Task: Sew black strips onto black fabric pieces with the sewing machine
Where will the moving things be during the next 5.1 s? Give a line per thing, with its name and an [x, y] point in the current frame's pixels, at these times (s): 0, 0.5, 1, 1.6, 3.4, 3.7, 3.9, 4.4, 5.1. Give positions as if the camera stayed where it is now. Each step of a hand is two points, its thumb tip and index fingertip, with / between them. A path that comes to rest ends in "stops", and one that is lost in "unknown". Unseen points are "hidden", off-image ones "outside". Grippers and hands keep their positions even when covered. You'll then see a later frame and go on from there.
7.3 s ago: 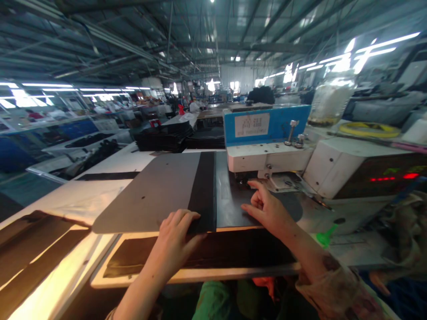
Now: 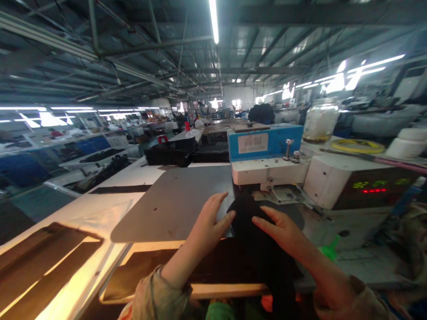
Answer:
long black fabric piece: [262, 249] [261, 242] [263, 242] [258, 253] hidden hidden hidden [238, 279] [264, 248]
left hand: [234, 215]/[232, 196] [246, 201]/[247, 205] [233, 192]/[244, 203] [238, 209]/[234, 212] unknown
right hand: [254, 219]/[247, 213] [251, 210]/[246, 200] [256, 208]/[251, 200] [258, 260]/[252, 248] unknown

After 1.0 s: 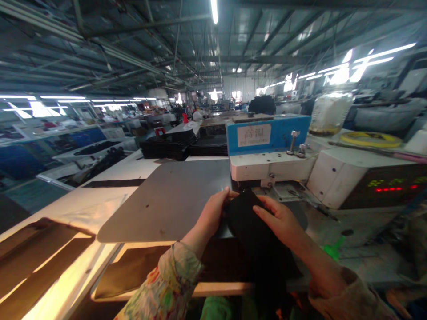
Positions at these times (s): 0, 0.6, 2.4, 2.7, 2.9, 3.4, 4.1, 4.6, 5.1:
long black fabric piece: [262, 244] [257, 260] hidden hidden hidden [233, 292] [263, 250] [255, 251] [260, 252]
left hand: [231, 189]/[242, 201] [235, 211]/[230, 214] unknown
right hand: [255, 207]/[249, 197] [256, 266]/[250, 251] unknown

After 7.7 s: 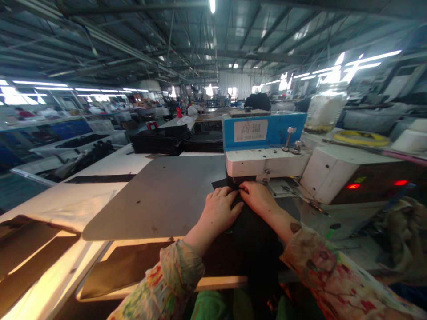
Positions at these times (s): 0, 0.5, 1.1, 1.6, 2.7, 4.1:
long black fabric piece: [256, 237] [255, 235] [254, 232] [252, 227] [246, 214] [237, 191]

